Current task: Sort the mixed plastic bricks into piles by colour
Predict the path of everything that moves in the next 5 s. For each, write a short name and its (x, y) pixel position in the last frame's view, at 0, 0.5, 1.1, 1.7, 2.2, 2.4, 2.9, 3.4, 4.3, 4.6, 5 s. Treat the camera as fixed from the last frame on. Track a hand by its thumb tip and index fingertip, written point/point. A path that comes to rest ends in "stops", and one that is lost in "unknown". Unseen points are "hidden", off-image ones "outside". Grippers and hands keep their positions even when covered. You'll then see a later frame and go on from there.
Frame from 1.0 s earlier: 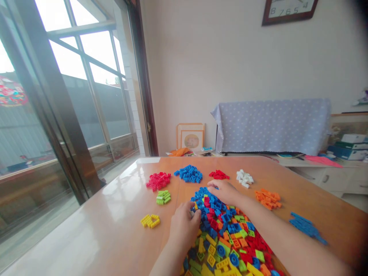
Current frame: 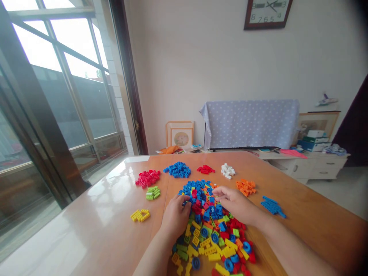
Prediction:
small blue brick: hidden hidden hidden hidden (191, 198) (188, 190) (176, 176) hidden hidden hidden hidden
left hand: (189, 203)/(190, 201) (207, 213)/(208, 210) (215, 225)/(214, 220) (206, 210)/(209, 202) (195, 203)/(194, 197) (191, 195)/(188, 191) (180, 178)/(176, 176) (181, 176)/(179, 172) (180, 185)/(178, 186) (182, 209)/(182, 203) (189, 197)/(184, 198)
right hand: (219, 200)/(212, 195) (221, 200)/(215, 198) (220, 201)/(215, 202) (221, 200)/(216, 201) (222, 200)/(220, 206) (223, 199)/(222, 205) (226, 198)/(223, 204) (225, 197)/(222, 204) (222, 201)/(220, 206) (223, 202)/(222, 208) (224, 201)/(224, 208)

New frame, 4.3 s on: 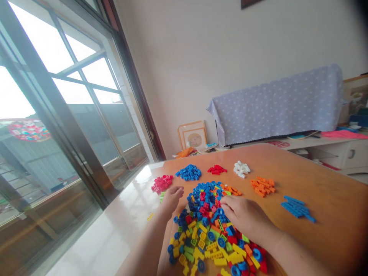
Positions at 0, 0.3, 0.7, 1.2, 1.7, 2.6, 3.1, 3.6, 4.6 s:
white brick: hidden hidden hidden hidden hidden (224, 197) (225, 196) (227, 192) (236, 172)
left hand: (185, 189)/(185, 190) (188, 212)/(189, 206) (193, 201)/(190, 201) (194, 194)/(192, 198) (200, 192)/(199, 202) (208, 215)/(202, 198) (196, 202)/(198, 199) (188, 196)/(192, 193) (189, 193)/(192, 195)
right hand: (225, 204)/(224, 210) (226, 205)/(227, 211) (227, 204)/(229, 211) (234, 198)/(235, 204) (228, 204)/(224, 203) (229, 201)/(231, 205) (229, 199)/(231, 203) (229, 197)/(231, 200) (236, 170)/(239, 171)

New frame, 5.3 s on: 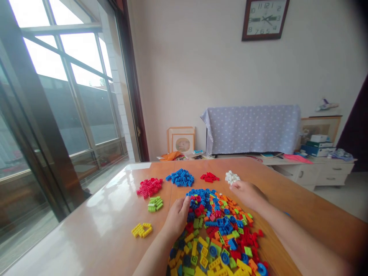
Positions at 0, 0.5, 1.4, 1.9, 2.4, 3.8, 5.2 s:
left hand: (190, 197)/(193, 205) (207, 217)/(208, 215) (208, 221)/(213, 220) (212, 218)/(216, 215) (207, 214)/(209, 212) (206, 220)/(212, 215) (211, 219)/(213, 212)
right hand: (232, 188)/(234, 193) (224, 215)/(221, 217) (228, 214)/(222, 214) (242, 209)/(238, 210) (267, 206)/(271, 214) (217, 218)/(218, 214) (216, 212)/(208, 208)

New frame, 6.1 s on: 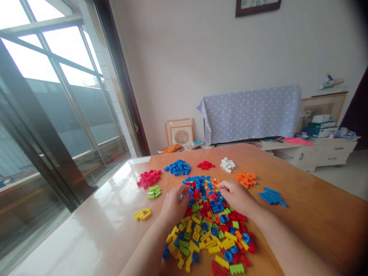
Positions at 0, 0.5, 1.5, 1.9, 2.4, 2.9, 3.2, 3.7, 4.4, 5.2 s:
left hand: (186, 196)/(190, 191) (201, 209)/(209, 203) (204, 210)/(208, 200) (189, 198)/(192, 192) (145, 182)/(142, 179) (135, 194)/(134, 189) (135, 193)/(133, 187) (138, 191)/(142, 187) (157, 198)/(163, 193) (149, 193)/(154, 186)
right hand: (222, 190)/(218, 191) (214, 205)/(211, 203) (209, 200)/(210, 207) (207, 198)/(203, 197) (209, 198)/(206, 202) (209, 196)/(206, 199) (208, 196)/(206, 200) (208, 197)/(208, 203) (208, 199)/(208, 206) (208, 199)/(210, 206)

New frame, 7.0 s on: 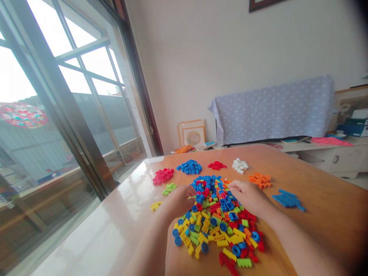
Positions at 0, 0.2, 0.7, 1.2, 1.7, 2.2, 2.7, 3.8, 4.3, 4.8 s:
small orange brick: hidden hidden hidden hidden hidden hidden hidden hidden (239, 184) (262, 166)
left hand: (193, 201)/(195, 198) (204, 208)/(203, 196) (202, 206)/(207, 201) (202, 202)/(205, 199) (209, 202)/(211, 199) (218, 210)/(217, 200) (210, 201)/(214, 202) (210, 201)/(214, 202) (210, 201)/(214, 200) (207, 202)/(211, 200)
right hand: (232, 189)/(234, 195) (236, 187)/(237, 193) (231, 188)/(233, 196) (239, 189)/(236, 190) (232, 198)/(226, 197) (233, 187)/(226, 181) (253, 191)/(255, 196) (244, 200)/(242, 197) (243, 186)/(240, 183) (264, 167)/(269, 167)

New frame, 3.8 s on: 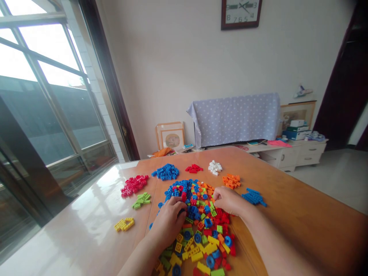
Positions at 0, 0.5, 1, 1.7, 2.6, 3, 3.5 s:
small orange brick: hidden (213, 188) (233, 169) (235, 177) hidden hidden hidden
right hand: (218, 204)/(216, 201) (217, 191)/(215, 188) (235, 171)/(238, 170) (235, 177)/(237, 178) (233, 174)/(232, 175) (202, 199)/(204, 199) (201, 206)/(201, 204)

